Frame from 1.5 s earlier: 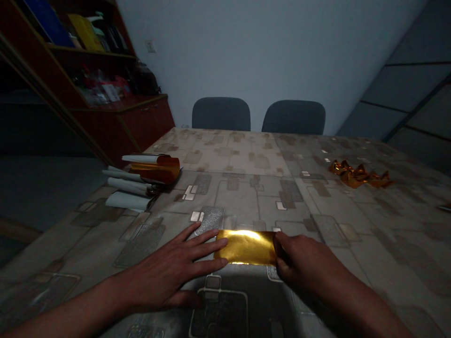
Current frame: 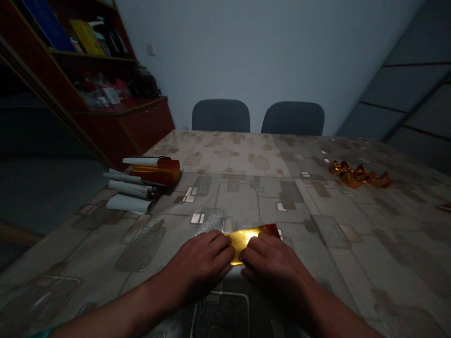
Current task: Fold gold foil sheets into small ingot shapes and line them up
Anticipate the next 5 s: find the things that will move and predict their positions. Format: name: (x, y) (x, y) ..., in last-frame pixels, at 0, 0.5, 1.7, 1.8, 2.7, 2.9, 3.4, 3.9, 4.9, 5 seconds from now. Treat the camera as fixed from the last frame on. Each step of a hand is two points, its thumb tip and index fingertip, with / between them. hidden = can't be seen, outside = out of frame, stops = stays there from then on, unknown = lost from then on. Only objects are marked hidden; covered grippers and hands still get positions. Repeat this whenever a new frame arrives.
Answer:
left hand: (231, 262)/(234, 256) (231, 266)/(234, 258) (222, 257)/(220, 261) (222, 258)/(220, 261) (219, 258)/(217, 260) (218, 258)/(217, 260) (217, 255)/(217, 259) (226, 254)/(240, 249) (226, 261)/(244, 262) (226, 260)/(244, 261)
right hand: (247, 262)/(247, 264) (244, 262)/(249, 262) (251, 254)/(254, 267) (251, 255)/(254, 267) (250, 252)/(253, 260) (250, 250)/(252, 259) (251, 251)/(252, 258) (250, 250)/(251, 254) (253, 255)/(242, 260) (254, 255)/(238, 257)

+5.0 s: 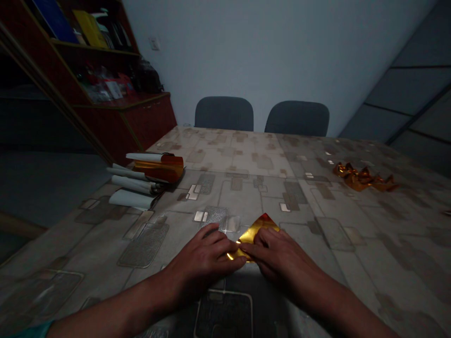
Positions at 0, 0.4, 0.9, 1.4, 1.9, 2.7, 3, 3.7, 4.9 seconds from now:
gold foil sheet: (249, 240) (248, 245) (243, 248) (244, 248) (245, 250) (250, 249) (250, 253) (248, 253) (246, 262)
left hand: (229, 259)/(248, 261) (229, 260)/(247, 263) (228, 262)/(241, 258) (220, 286)/(242, 259) (222, 311)/(247, 263) (222, 292)/(240, 257) (231, 261)/(234, 256) (222, 277)/(240, 257) (218, 259)/(235, 248)
right hand: (257, 254)/(241, 256) (259, 253)/(242, 241) (262, 267)/(247, 269) (258, 263)/(242, 261) (250, 255)/(241, 239) (266, 252)/(264, 241) (270, 248)/(271, 253) (256, 251)/(244, 244) (275, 258)/(257, 258)

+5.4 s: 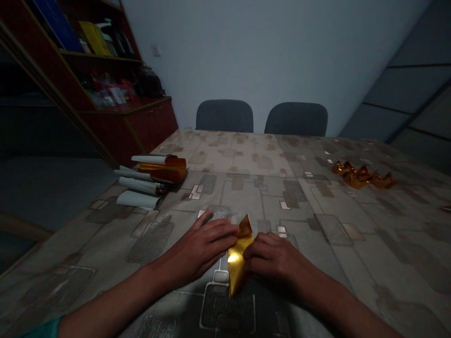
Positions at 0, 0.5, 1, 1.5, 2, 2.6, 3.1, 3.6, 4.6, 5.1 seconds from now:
gold foil sheet: (239, 255) (241, 245) (238, 249) (239, 248) (240, 246) (239, 248) (240, 248) (240, 248) stops
left hand: (224, 248)/(239, 243) (234, 284)/(227, 271) (218, 268)/(219, 276) (216, 266)/(212, 277) unknown
right hand: (243, 268)/(242, 272) (244, 259)/(245, 267) (246, 267)/(245, 270) (242, 259)/(246, 263) (239, 258)/(248, 260) (240, 256)/(248, 258) (241, 258)/(247, 258) (247, 259)/(248, 255) (253, 268)/(251, 277) (263, 240)/(248, 232)

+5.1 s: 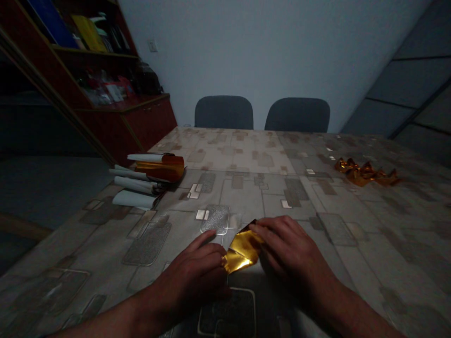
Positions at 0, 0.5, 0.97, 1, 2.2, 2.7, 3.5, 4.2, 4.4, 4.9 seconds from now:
gold foil sheet: (244, 249) (245, 253) (247, 250) (247, 250) (243, 252) (239, 245) (240, 236) (239, 240) stops
left hand: (229, 279)/(226, 279) (235, 260)/(249, 253) (228, 261)/(250, 246) (227, 261)/(250, 245) (232, 245)/(231, 247) (232, 234)/(228, 219) (230, 235)/(239, 235) (234, 229)/(238, 232) (237, 230)/(239, 225) (236, 230)/(237, 234)
right hand: (264, 241)/(248, 233) (251, 260)/(242, 248) (259, 255)/(250, 243) (261, 254)/(252, 243) (264, 245)/(254, 238) (255, 243)/(259, 259) (258, 234)/(260, 248) (250, 248)/(255, 253) stops

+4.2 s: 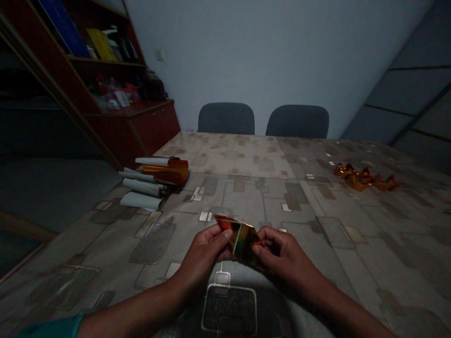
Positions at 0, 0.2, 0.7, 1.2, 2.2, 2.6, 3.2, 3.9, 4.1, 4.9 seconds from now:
gold foil sheet: (241, 240) (243, 242) (243, 243) (243, 245) (253, 260) (253, 259) (266, 259) stops
left hand: (237, 230)/(240, 233) (240, 230)/(241, 226) (238, 231)/(240, 235) (241, 234)/(234, 233) (234, 263)/(236, 265) (235, 258)/(234, 259) (239, 300)/(250, 277) (233, 297)/(245, 267) (227, 290)/(244, 263) (244, 307)/(248, 262)
right hand: (251, 248)/(256, 253) (252, 251)/(259, 255) (254, 250)/(258, 253) (255, 249)/(255, 241) (249, 253)/(255, 258) (254, 253)/(253, 249) (267, 281)/(263, 291) (269, 266)/(269, 279) (268, 266)/(269, 280) (267, 273)/(257, 268)

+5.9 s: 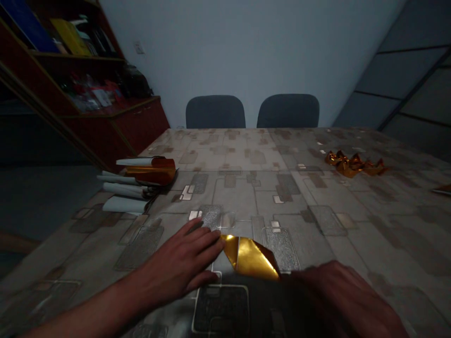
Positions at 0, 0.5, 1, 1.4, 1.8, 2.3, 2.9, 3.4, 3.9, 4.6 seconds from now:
gold foil sheet: (249, 257) (236, 273) (234, 270) (229, 272) (231, 270) (232, 272) (229, 274) (231, 275) (235, 265) (238, 265)
left hand: (220, 279)/(227, 250) (226, 262)/(228, 242) (230, 259)/(230, 250) (229, 290)/(228, 256) (226, 295)/(231, 254) (235, 304)/(231, 260) (226, 241)/(235, 238) (220, 248)/(219, 255) (220, 264)/(219, 277) (218, 272)/(218, 279)
right hand: (307, 288)/(291, 286) (255, 271)/(253, 281) (246, 300)/(248, 298) (249, 308)/(238, 296) (251, 300)/(239, 287) (252, 266)/(251, 264) (243, 273)/(244, 258) (244, 268)/(242, 261) (248, 257)/(250, 273) (257, 261)/(255, 266)

